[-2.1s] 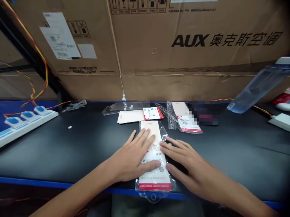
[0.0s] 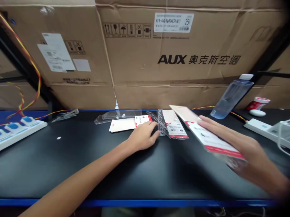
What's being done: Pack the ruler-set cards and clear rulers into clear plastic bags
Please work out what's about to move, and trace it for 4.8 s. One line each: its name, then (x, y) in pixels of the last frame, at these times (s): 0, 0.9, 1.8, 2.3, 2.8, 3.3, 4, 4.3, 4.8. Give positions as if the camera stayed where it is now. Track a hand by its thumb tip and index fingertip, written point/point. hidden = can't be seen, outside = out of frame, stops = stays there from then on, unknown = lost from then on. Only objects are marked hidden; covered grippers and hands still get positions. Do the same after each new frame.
red and white ruler-set card: (204, 131) (173, 124) (172, 126) (172, 127) (164, 125) stops
clear plastic bag: (207, 133) (174, 125) (172, 128) (171, 128) (161, 124) stops
red and white ruler-set card: (130, 124) (130, 124) (130, 124) (130, 124) (130, 123) (128, 123) (130, 128) (132, 132) (131, 142)
clear plastic bag: (119, 115) (119, 115) (119, 115) (119, 115) (124, 114) (110, 114) (120, 171) (123, 173) (122, 183)
left hand: (160, 132)/(159, 127) (167, 131)/(166, 128) (166, 137)/(161, 136) (164, 138)/(161, 137) (120, 116)/(122, 114) (105, 116)/(108, 112) (126, 157)/(134, 155) (135, 165)/(139, 157) (127, 165)/(139, 156)
right hand: (211, 145)/(201, 122) (185, 123)/(170, 119) (161, 119)/(159, 116) (160, 119)/(157, 118) (147, 131)/(140, 127) (144, 127)/(137, 127) (147, 131)/(143, 133) (144, 139)/(141, 141) (141, 161)/(138, 161)

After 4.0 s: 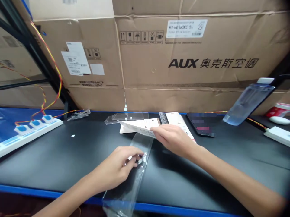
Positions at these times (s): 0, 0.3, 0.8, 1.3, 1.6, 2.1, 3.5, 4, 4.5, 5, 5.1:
red and white ruler-set card: (141, 130) (144, 133) (143, 143) (143, 141) (145, 147) (149, 154) (155, 163) (154, 160) stops
clear plastic bag: (132, 172) (135, 174) (135, 183) (137, 183) (138, 183) (137, 185) (134, 183) (137, 188) (138, 190) (137, 195) (137, 195)
left hand: (138, 158)/(145, 157) (146, 167)/(150, 160) (139, 166)/(150, 158) (139, 168)/(146, 160) (140, 167)/(144, 160) (140, 166)/(142, 162) (142, 165)/(144, 170) (142, 169)/(144, 175) (143, 173)/(145, 178) (144, 178)/(146, 182) (146, 176)/(146, 180)
right hand: (158, 133)/(153, 136) (156, 141)/(152, 143) (153, 164)/(149, 163) (158, 156)/(149, 151) (155, 168)/(151, 166) (157, 187)/(145, 173) (156, 197)/(146, 161) (156, 192)/(147, 158) (156, 183)/(152, 165) (158, 180)/(150, 164) (157, 182)/(149, 165)

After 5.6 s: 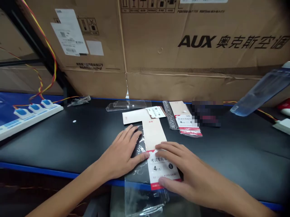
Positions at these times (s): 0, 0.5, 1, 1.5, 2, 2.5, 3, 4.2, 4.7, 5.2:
red and white ruler-set card: (157, 150) (159, 160) (158, 163) (159, 160) (160, 165) (158, 162) (157, 161) (157, 161) (153, 161) (145, 162)
clear plastic bag: (140, 171) (139, 170) (138, 171) (138, 171) (138, 173) (137, 172) (137, 172) (135, 170) (133, 167) (143, 166)
left hand: (148, 154)/(144, 135) (148, 154)/(140, 130) (148, 154)/(141, 130) (147, 155)/(144, 131) (148, 156)/(142, 131) (142, 145)/(141, 131) (138, 152)/(149, 150) (135, 151)/(141, 156) (134, 178)/(139, 136) (140, 186)/(143, 136)
right hand: (164, 181)/(155, 158) (164, 172)/(153, 148) (155, 154)/(148, 138) (155, 151)/(147, 139) (157, 156)/(148, 145) (163, 177)/(149, 141) (161, 176)/(148, 140) (157, 178)/(146, 141) (163, 172)/(154, 135) (153, 172)/(149, 131)

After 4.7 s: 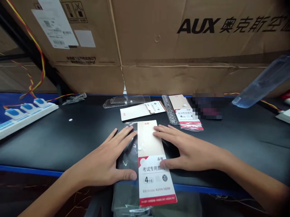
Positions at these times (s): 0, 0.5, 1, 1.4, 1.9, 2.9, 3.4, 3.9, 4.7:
red and white ruler-set card: (152, 158) (141, 162) (140, 161) (141, 159) (139, 160) (166, 151) (170, 152) (176, 153) (200, 118)
clear plastic bag: (131, 165) (139, 166) (140, 166) (141, 164) (140, 165) (167, 151) (172, 152) (177, 153) (202, 121)
left hand: (133, 176)/(137, 132) (140, 183)/(141, 132) (145, 183)/(144, 132) (148, 182)/(145, 132) (148, 180)/(146, 131) (157, 159)/(153, 144) (157, 158)/(156, 145) (158, 157)/(163, 145) (157, 149)/(166, 135)
right hand: (163, 169)/(153, 131) (152, 170)/(147, 127) (157, 168)/(149, 139) (159, 164)/(151, 141) (158, 162)/(148, 143) (169, 139)/(160, 137) (171, 148)/(162, 147) (171, 143)/(165, 145) (195, 111)/(195, 94)

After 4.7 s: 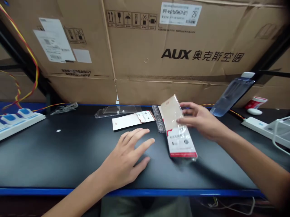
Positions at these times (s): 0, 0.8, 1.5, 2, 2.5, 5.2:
red and white ruler-set card: (177, 127) (172, 118) stops
clear plastic bag: (178, 129) (173, 120) stops
brown and white ruler-set card: (133, 120) (133, 120) (133, 123) (134, 137) (134, 158) hidden
red and white ruler-set card: hidden hidden (146, 113) (132, 122) (133, 121) (130, 117)
clear plastic bag: (118, 111) (118, 111) (118, 111) (118, 111) (118, 111) (126, 176)
left hand: (145, 155)/(153, 142) (136, 147)/(142, 138) (132, 135)/(128, 130) (117, 141)/(123, 141) (131, 132)/(130, 129) (141, 163)/(136, 156)
right hand: (176, 121)/(176, 107) (175, 114)/(175, 111) (166, 120)/(163, 119) (156, 146)/(146, 133) (163, 173)/(148, 164) unknown

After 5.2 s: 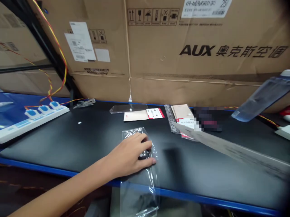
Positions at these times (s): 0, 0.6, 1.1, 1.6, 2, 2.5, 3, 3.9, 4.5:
brown and white ruler-set card: hidden hidden (168, 164) (159, 153) (160, 151) (158, 151) (156, 152) (155, 158) (153, 157)
clear plastic bag: (140, 172) (144, 172) (140, 173) (142, 169) (144, 163) (146, 164) (145, 163) (154, 162) (155, 162)
left hand: (155, 161)/(149, 154) (153, 158)/(155, 147) (147, 152)/(150, 152) (147, 172)/(150, 152) (148, 164)/(152, 153) (155, 194)/(156, 152) (156, 195)/(155, 151) (158, 204)/(161, 153) (160, 202)/(162, 148)

